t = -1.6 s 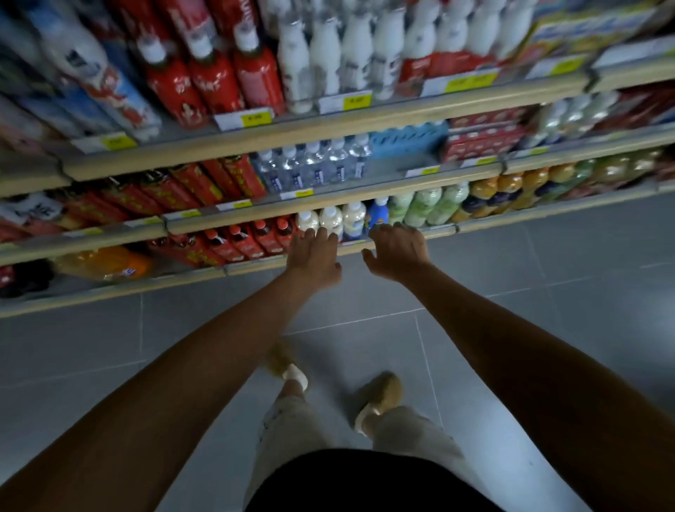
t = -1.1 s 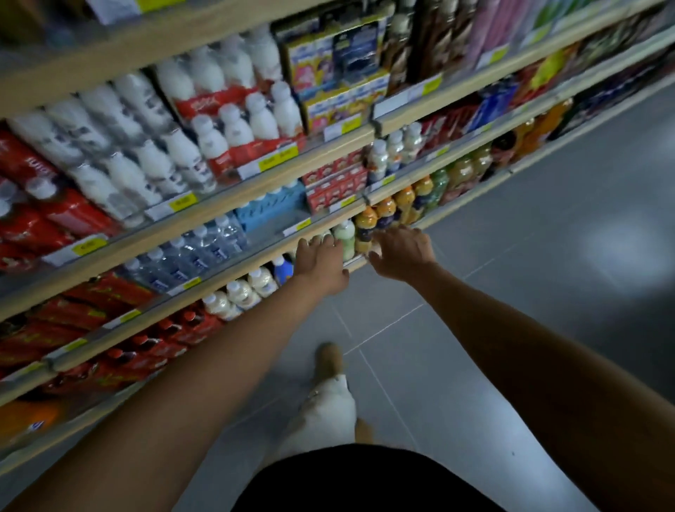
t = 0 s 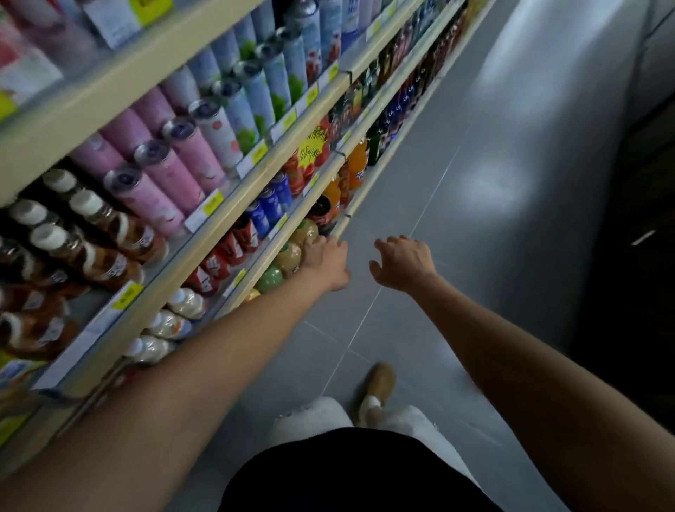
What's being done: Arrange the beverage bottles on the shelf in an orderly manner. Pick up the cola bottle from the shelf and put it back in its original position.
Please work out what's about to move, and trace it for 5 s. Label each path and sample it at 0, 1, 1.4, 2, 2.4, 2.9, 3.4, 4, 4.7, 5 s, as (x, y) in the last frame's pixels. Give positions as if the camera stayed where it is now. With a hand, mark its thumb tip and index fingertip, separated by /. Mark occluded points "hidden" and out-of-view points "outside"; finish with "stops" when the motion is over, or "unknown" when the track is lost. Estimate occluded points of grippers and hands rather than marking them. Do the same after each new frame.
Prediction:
large cola bottle with red label: (321, 211) (321, 211) (321, 211) (321, 211) (324, 208) (328, 215) (330, 216) (337, 221) (354, 231) (357, 238)
left hand: (347, 266)/(339, 246) (357, 179)/(342, 170) (362, 196)/(347, 195) (329, 212)/(313, 213) (329, 194)/(308, 198) (343, 209)/(324, 211) (344, 212)/(322, 209) (339, 207)/(333, 208) (356, 217)/(336, 222) (357, 227)/(341, 233)
right hand: (369, 257)/(378, 245) (371, 160)/(369, 154) (369, 187)/(364, 182) (342, 205)/(339, 200) (338, 208)/(329, 194) (341, 226)/(328, 204) (340, 229)/(325, 210) (349, 230)/(331, 214) (360, 229)/(348, 224) (362, 236)/(350, 233)

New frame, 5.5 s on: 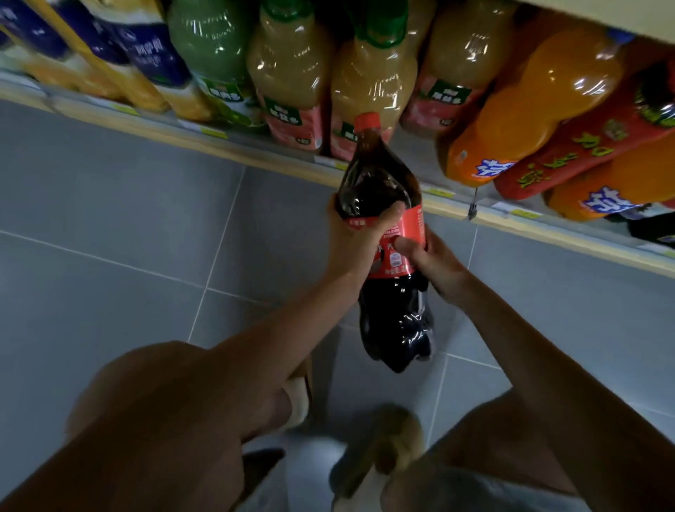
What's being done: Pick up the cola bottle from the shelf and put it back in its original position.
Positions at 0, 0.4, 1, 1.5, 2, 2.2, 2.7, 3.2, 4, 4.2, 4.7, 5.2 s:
large cola bottle with red label: (387, 246) (373, 309) hidden hidden hidden hidden hidden hidden hidden hidden hidden hidden
left hand: (399, 212)/(357, 194) (375, 274)/(324, 255) unknown
right hand: (388, 239)/(381, 220) (363, 321)/(374, 277) unknown

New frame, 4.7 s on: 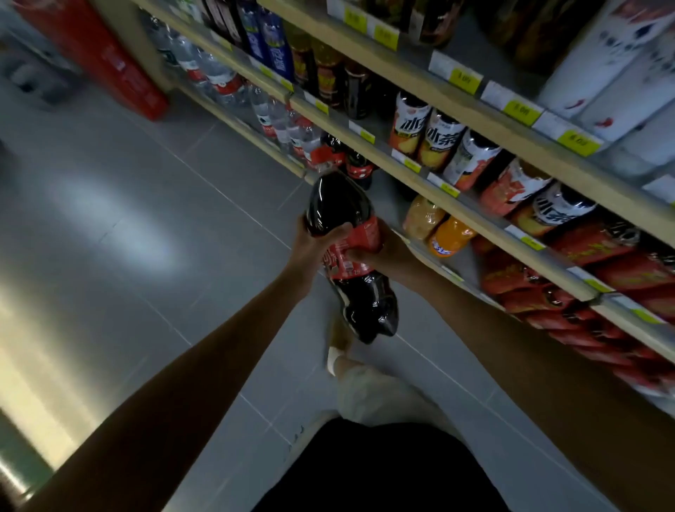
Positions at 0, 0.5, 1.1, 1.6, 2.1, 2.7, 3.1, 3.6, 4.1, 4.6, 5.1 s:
large cola bottle with red label: (350, 250) (306, 179) (332, 190) (351, 207) (364, 195) (370, 183) stops
left hand: (355, 227)/(326, 208) (308, 155)/(301, 148) (336, 182)/(335, 166) (356, 195)/(352, 182) (368, 187)/(367, 171) (371, 187)/(372, 166) (374, 192)/(377, 167) (375, 192)/(378, 168) (370, 192)/(367, 172) (366, 206)/(361, 198) (388, 223)/(393, 207)
right hand: (343, 260)/(349, 223) (300, 188)/(313, 161) (328, 197)/(343, 183) (349, 206)/(359, 200) (357, 199)/(378, 190) (358, 186)/(381, 172) (361, 187)/(391, 178) (365, 189)/(393, 181) (361, 190)/(385, 180) (370, 209)/(385, 202) (399, 237)/(411, 234)

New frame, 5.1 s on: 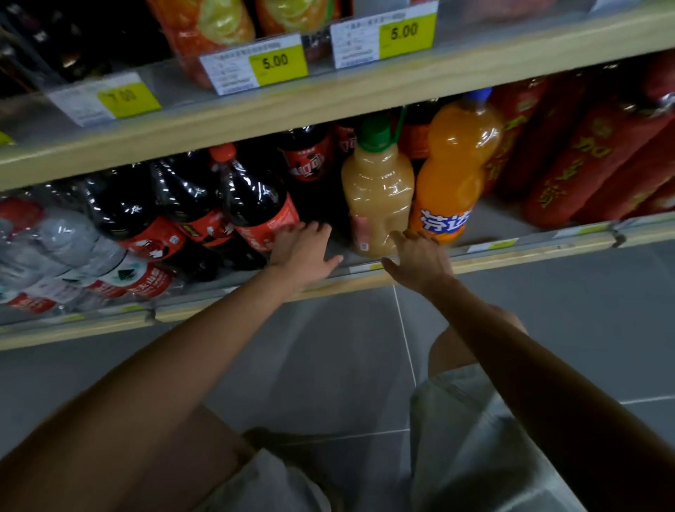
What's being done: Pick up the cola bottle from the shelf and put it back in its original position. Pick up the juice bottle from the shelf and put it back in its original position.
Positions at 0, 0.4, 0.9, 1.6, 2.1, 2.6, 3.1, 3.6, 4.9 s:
peach juice bottle with green cap: (378, 195) (380, 193) (377, 194) (347, 206) (356, 211) (341, 210) (344, 268) (359, 341) hidden
left hand: (343, 250)/(326, 221) (392, 206)/(340, 164) (380, 211)/(348, 167) (346, 234)/(316, 193) (342, 243)/(320, 198) (335, 223)/(312, 193) (328, 247)/(307, 230) (350, 309)/(336, 304) unknown
right hand: (381, 255)/(392, 234) (389, 236)/(406, 216) (381, 225)/(407, 192) (353, 237)/(383, 178) (360, 246)/(389, 187) (345, 239)/(373, 182) (339, 282)/(364, 241) (350, 337)/(369, 324) unknown

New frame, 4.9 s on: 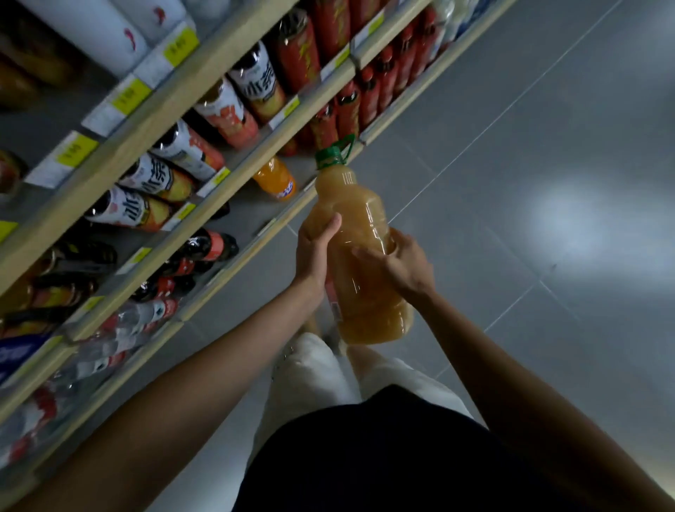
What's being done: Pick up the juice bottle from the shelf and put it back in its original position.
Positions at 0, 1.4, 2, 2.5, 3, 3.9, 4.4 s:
peach juice bottle with green cap: (356, 257) outside outside outside outside outside outside
left hand: (339, 212)/(329, 218) outside outside outside outside outside outside
right hand: (354, 241)/(370, 239) outside outside outside outside outside outside

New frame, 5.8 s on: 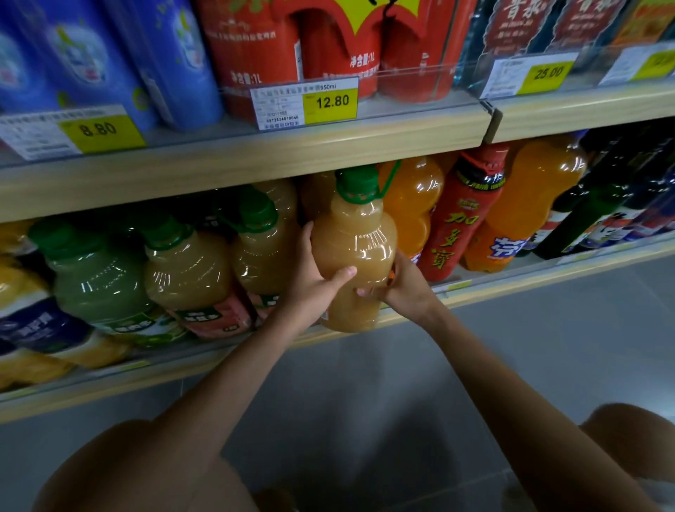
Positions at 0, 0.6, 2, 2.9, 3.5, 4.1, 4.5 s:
peach juice bottle with green cap: (354, 257) (351, 252) (357, 256) (350, 241) (345, 251) (347, 250) (352, 252)
left hand: (354, 267)/(315, 218) (354, 257)/(318, 217) (376, 237)/(334, 192) (372, 214)/(323, 186) (370, 232)/(322, 205) (366, 232)/(313, 206) (362, 266)/(317, 239)
right hand: (355, 293)/(371, 246) (358, 287)/(370, 248) (335, 301)/(385, 248) (351, 279)/(367, 283) (353, 287)/(369, 285) (364, 283)/(372, 279) (411, 291)/(422, 277)

